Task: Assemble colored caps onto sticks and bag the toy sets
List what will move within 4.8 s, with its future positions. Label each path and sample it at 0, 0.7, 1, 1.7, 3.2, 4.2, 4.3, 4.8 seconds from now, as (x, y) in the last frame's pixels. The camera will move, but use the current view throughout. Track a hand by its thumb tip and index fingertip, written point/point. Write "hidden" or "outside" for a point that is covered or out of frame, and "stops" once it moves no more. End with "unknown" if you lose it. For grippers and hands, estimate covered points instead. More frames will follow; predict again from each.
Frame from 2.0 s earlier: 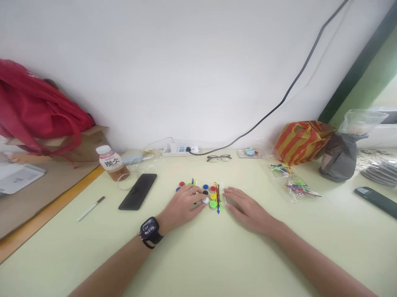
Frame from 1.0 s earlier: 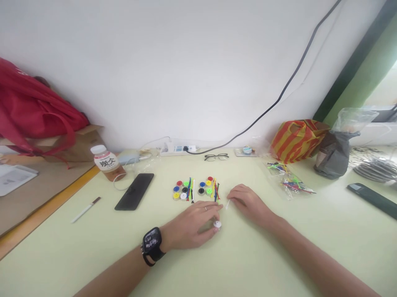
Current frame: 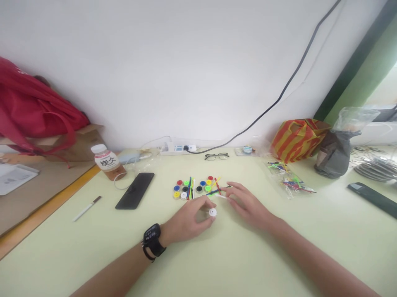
white round cap: (213, 212) (215, 205) (217, 207) (215, 209) (216, 208) (237, 194) (238, 194) (247, 194)
white arrow stick: (222, 196) (220, 208) (215, 211) (219, 209) (218, 215) (237, 193) (249, 175) (251, 187)
left hand: (214, 218)/(214, 214) (219, 217)/(218, 203) (222, 214)/(224, 208) (220, 212)/(221, 211) (218, 214)/(215, 208) (214, 206)/(215, 205) (210, 204)/(211, 200) (210, 208)/(214, 192)
right hand: (232, 199)/(226, 198) (228, 206)/(221, 209) (224, 211)/(219, 210) (225, 210)/(220, 211) (219, 213)/(223, 219) (239, 195)/(242, 203) (250, 185)/(252, 192) (253, 191)/(258, 196)

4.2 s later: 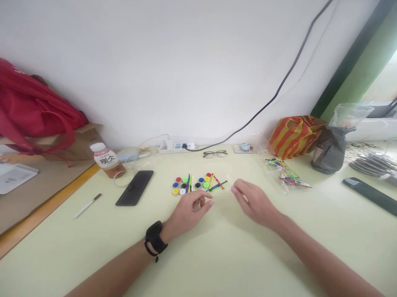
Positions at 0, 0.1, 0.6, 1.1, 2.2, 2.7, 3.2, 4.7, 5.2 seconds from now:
white round cap: (234, 190) (235, 190) (243, 189) (251, 189) stops
white arrow stick: (234, 188) (245, 171) (248, 184) (253, 188) stops
green round cap: (206, 185) (206, 185) (206, 185) hidden (203, 202) (202, 201) (201, 199) (215, 206) (214, 211)
green arrow stick: (216, 186) (216, 186) (216, 186) (219, 188) (221, 197) (225, 199) (223, 200) (224, 206) (219, 210)
left hand: (212, 202)/(213, 201) (208, 200)/(209, 197) (208, 204)/(212, 189) (206, 201)/(214, 194) (208, 204)/(209, 203) (208, 200)/(207, 200) (205, 199)/(204, 203) (218, 212)/(221, 206) (218, 215)/(220, 215)
right hand: (236, 191)/(239, 199) (247, 180)/(248, 188) (250, 187)/(255, 192) (225, 205)/(216, 198) (236, 201)/(227, 205) (232, 201)/(224, 204) (228, 208)/(221, 205) (224, 209)/(221, 212) (223, 212)/(222, 216)

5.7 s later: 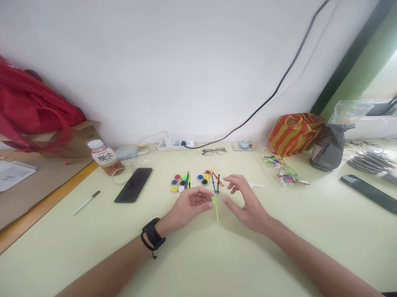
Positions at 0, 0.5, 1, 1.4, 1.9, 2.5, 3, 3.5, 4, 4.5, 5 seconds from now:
green round cap: (214, 200) (212, 198) (214, 201) (213, 200) (212, 198) (213, 200) (215, 202) (218, 205) (240, 195) (245, 189) (246, 188)
green arrow stick: (216, 205) (213, 203) (216, 199) (215, 201) (214, 201) (215, 204) (214, 207) (218, 203) (239, 190) (243, 184) (244, 182)
black round cap: (205, 181) (205, 181) (205, 181) (205, 181) (205, 181) (205, 181) (205, 181) (205, 181) (205, 181) (205, 181) (209, 196)
left hand: (214, 206)/(215, 198) (212, 204)/(211, 195) (213, 207)/(213, 198) (213, 207)/(213, 197) (212, 205)/(210, 197) (213, 207)/(212, 198) (215, 207)/(215, 199) (216, 207)/(217, 207) (208, 197)/(209, 195) (207, 206)/(213, 192) (207, 205)/(214, 198)
right hand: (227, 199)/(222, 184) (223, 205)/(222, 187) (219, 208)/(220, 204) (221, 206)/(217, 189) (228, 195)/(238, 216) (219, 207)/(215, 195) (221, 206)/(213, 201) (223, 210)/(227, 216) (245, 194)/(252, 202) (250, 190)/(255, 199) (252, 188)/(256, 195)

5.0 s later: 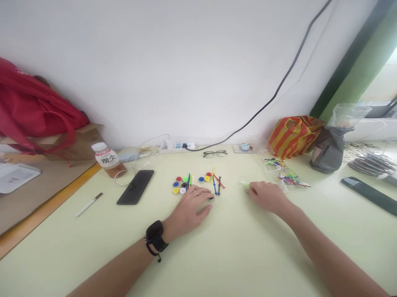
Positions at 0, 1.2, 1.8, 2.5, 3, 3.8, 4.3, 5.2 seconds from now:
black arrow stick: (220, 186) (222, 185) (225, 188) (219, 198) (217, 197) (218, 199) (216, 197) (211, 195)
left hand: (208, 206)/(216, 200) (211, 209)/(219, 204) (211, 209)/(218, 205) (207, 199)/(212, 199) (207, 199)/(216, 198) (211, 208)/(219, 198) (206, 198)/(212, 188) (205, 196)/(211, 189)
right hand: (253, 190)/(257, 197) (227, 203)/(226, 200) (231, 193)/(227, 194) (224, 198)/(220, 200) (227, 199)/(221, 201) (225, 203)/(220, 197) (228, 198)/(239, 214) (223, 207)/(213, 201)

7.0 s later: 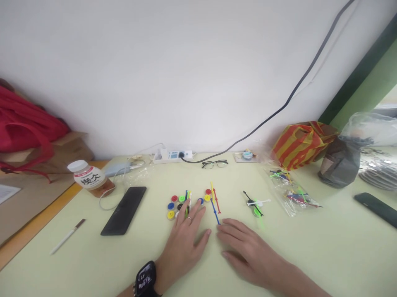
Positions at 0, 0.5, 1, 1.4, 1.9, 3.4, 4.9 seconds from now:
blue round cap: (201, 200) (204, 211) (207, 222) (206, 222) hidden (218, 228) (220, 227)
blue arrow stick: (215, 212) (213, 219) (225, 235) (230, 225) (235, 211) (225, 226) (223, 232)
left hand: (205, 230)/(207, 209) (204, 229)/(210, 210) (207, 227)/(211, 225) (208, 225)/(214, 223) (202, 222)/(204, 222) (223, 235)/(226, 226) (219, 232)/(219, 223)
right hand: (229, 253)/(215, 239) (228, 256)/(215, 242) (232, 240)/(225, 242) (239, 229)/(239, 235) (236, 213)/(235, 216) (226, 231)/(227, 223) (232, 223)/(231, 205)

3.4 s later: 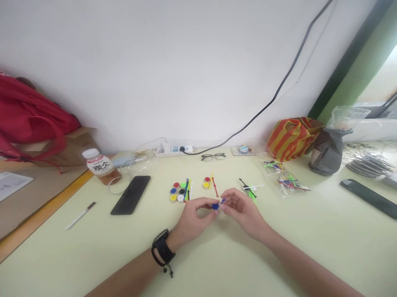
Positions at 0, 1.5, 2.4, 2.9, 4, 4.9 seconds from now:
blue round cap: (215, 206) (216, 203) (216, 204) (219, 208) (243, 189) (244, 190)
blue arrow stick: (221, 202) (219, 207) (218, 207) (221, 208) (240, 186) (243, 189)
yellow round cap: (206, 185) (206, 185) (206, 185) (206, 185) hidden (213, 205)
yellow arrow stick: (211, 180) (211, 180) (211, 180) (211, 180) (211, 180) (219, 214)
left hand: (219, 211)/(222, 204) (216, 207)/(216, 201) (217, 207)/(216, 203) (220, 212)/(218, 206) (217, 214)/(215, 193) (214, 212)/(220, 208)
right hand: (222, 205)/(222, 200) (227, 199)/(226, 186) (220, 209)/(222, 214) (223, 206)/(227, 216) (240, 192)/(240, 192) (227, 209)/(222, 210)

